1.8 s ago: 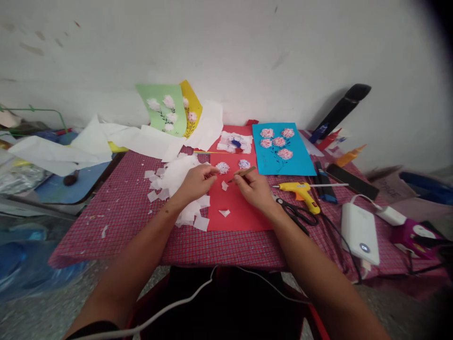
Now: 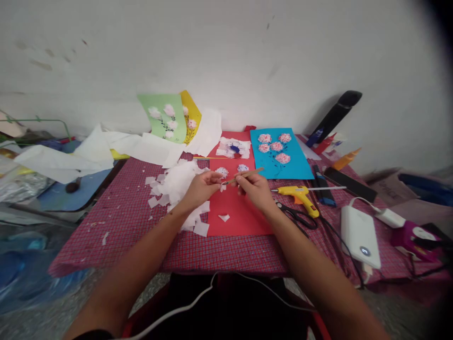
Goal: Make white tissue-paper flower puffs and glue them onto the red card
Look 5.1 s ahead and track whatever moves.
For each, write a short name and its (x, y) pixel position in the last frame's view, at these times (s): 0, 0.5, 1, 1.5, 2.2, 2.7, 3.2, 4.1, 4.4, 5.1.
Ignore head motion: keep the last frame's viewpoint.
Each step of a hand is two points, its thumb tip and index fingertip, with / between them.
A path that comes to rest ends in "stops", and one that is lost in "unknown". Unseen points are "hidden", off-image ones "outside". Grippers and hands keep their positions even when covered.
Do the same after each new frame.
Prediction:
left hand: (221, 187)/(224, 178) (222, 183)/(220, 176) (225, 186)/(225, 179) (222, 187)/(229, 175) stops
right hand: (237, 176)/(235, 180) (241, 173)/(240, 175) (238, 175)/(237, 181) (237, 175)/(237, 183) (238, 178)/(236, 178) (237, 185)/(235, 183) (235, 182)/(238, 190) (237, 178)/(238, 178) (237, 177)/(239, 178) (235, 178)/(237, 184)

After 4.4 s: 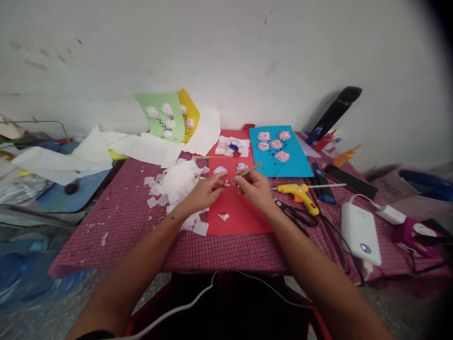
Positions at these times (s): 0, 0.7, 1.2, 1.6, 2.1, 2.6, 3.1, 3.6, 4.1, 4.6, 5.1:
thin wooden stick: (246, 172) (246, 173) (247, 175) (248, 174) (247, 174) (248, 175) (249, 174) (248, 174) (248, 177) (247, 182) (248, 184)
left hand: (221, 190)/(228, 175) (224, 190)/(230, 177) (223, 189)/(229, 177) (222, 188)/(227, 176) (224, 188)/(228, 176) (223, 186)/(226, 186) (222, 185)/(224, 187) (224, 186)/(226, 187) (222, 184)/(224, 181) (220, 179)/(220, 177) (221, 181)/(219, 179)

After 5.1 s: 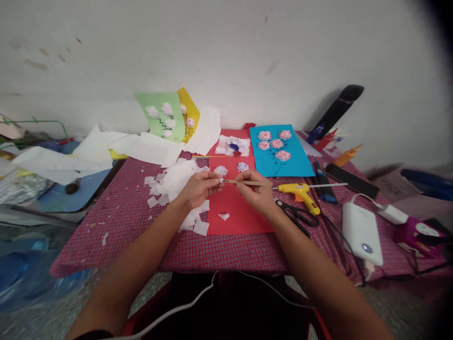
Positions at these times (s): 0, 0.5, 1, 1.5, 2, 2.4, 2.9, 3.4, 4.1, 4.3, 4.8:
thin wooden stick: (248, 183) (255, 178) (260, 176) (256, 177) (236, 192) (235, 194) (234, 195) (234, 194) (251, 180) (245, 184) (243, 185)
small white tissue piece: (221, 180) (220, 178) (226, 205) (223, 214) stops
small white tissue piece: hidden hidden hidden hidden hidden hidden (206, 205) (206, 207) (214, 189) (217, 186) (217, 186)
left hand: (221, 181)/(219, 179) (220, 180)/(218, 178) (225, 205)/(227, 203) (214, 209)/(224, 211) (201, 200)/(207, 202) (203, 205)/(203, 206) (206, 198)/(208, 204) (204, 202)/(206, 204) (212, 186)/(210, 186) (215, 183)/(212, 183) (217, 182)/(213, 182)
right hand: (238, 184)/(239, 184) (244, 180)/(244, 180) (251, 177)/(252, 175) (248, 180)/(247, 179) (235, 197)/(232, 196) (233, 200)/(231, 200) (233, 201)/(230, 201) (232, 200)/(230, 200) (239, 184)/(240, 184) (235, 186)/(235, 186) (234, 187)/(234, 187)

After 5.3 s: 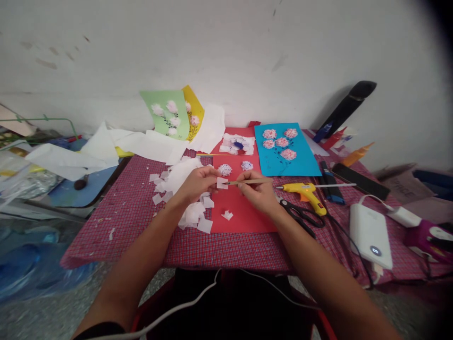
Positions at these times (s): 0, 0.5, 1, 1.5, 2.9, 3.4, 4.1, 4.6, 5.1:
thin wooden stick: (248, 181) (252, 176) (252, 176) (251, 176) (251, 175) (252, 174) (254, 174) (258, 173) (238, 185)
small white tissue piece: (222, 183) (224, 181) (225, 181) (226, 180) (225, 178) (227, 179) (227, 185) (223, 207) (218, 213)
left hand: (219, 181)/(220, 177) (223, 182)/(220, 176) (224, 182)/(222, 178) (225, 181)/(222, 178) (223, 183)/(224, 175) (225, 186)/(226, 177) (227, 186)/(223, 184) (218, 205)/(224, 206) (206, 203)/(212, 201)
right hand: (238, 184)/(239, 184) (242, 178)/(244, 180) (242, 178)/(243, 178) (240, 178)/(241, 178) (241, 178)/(242, 178) (242, 175)/(243, 179) (244, 174)/(246, 180) (250, 172)/(251, 177) (232, 187)/(235, 194)

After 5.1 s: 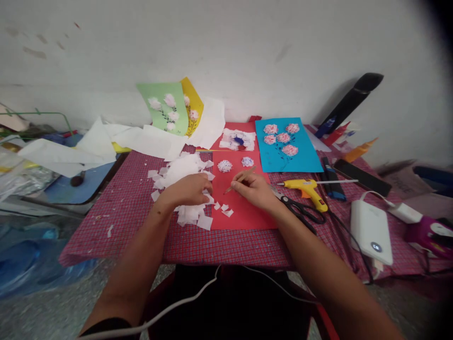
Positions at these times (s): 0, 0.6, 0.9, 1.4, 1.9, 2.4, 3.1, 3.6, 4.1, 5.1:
thin wooden stick: (239, 181) (239, 187) (249, 175) (249, 174) (251, 173) (251, 172) (251, 170) (253, 168) (253, 168) (253, 172)
small white tissue piece: (210, 199) (214, 190) (220, 180) (222, 179) (222, 177) (222, 173) (225, 180) (227, 178) stops
left hand: (206, 199)/(212, 198) (210, 192)/(208, 192) (219, 183)/(219, 182) (220, 181)/(221, 178) (220, 181)/(224, 176) (222, 178)/(224, 174) stops
right hand: (233, 183)/(235, 190) (231, 189)/(234, 196) (239, 176)/(237, 181) (240, 175)/(238, 179) (241, 173)/(239, 178) (241, 171)/(240, 176) (242, 171)/(241, 175) (244, 168)/(244, 173) (246, 168)/(244, 171) (242, 171)/(241, 174)

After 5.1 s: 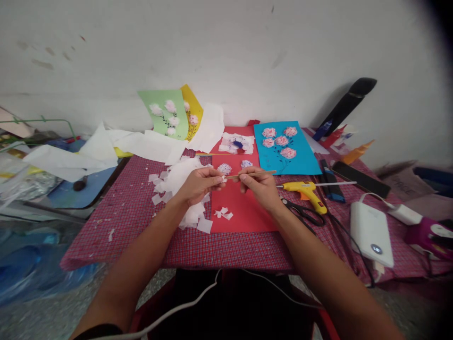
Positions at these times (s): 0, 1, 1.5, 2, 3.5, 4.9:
thin wooden stick: (251, 175) (250, 177) (250, 177) (235, 200) (247, 176) (245, 178)
small white tissue piece: (224, 179) (224, 184) (226, 186) (220, 209) stops
left hand: (223, 180)/(222, 177) (225, 185)/(223, 182) (223, 180)/(224, 179) (214, 171)/(215, 170) (211, 169)/(210, 168) (200, 162)/(197, 160)
right hand: (241, 175)/(240, 177) (239, 180)/(238, 182) (239, 181)/(239, 183) (228, 209)/(225, 209) (239, 179)/(238, 184) (238, 179)/(234, 179)

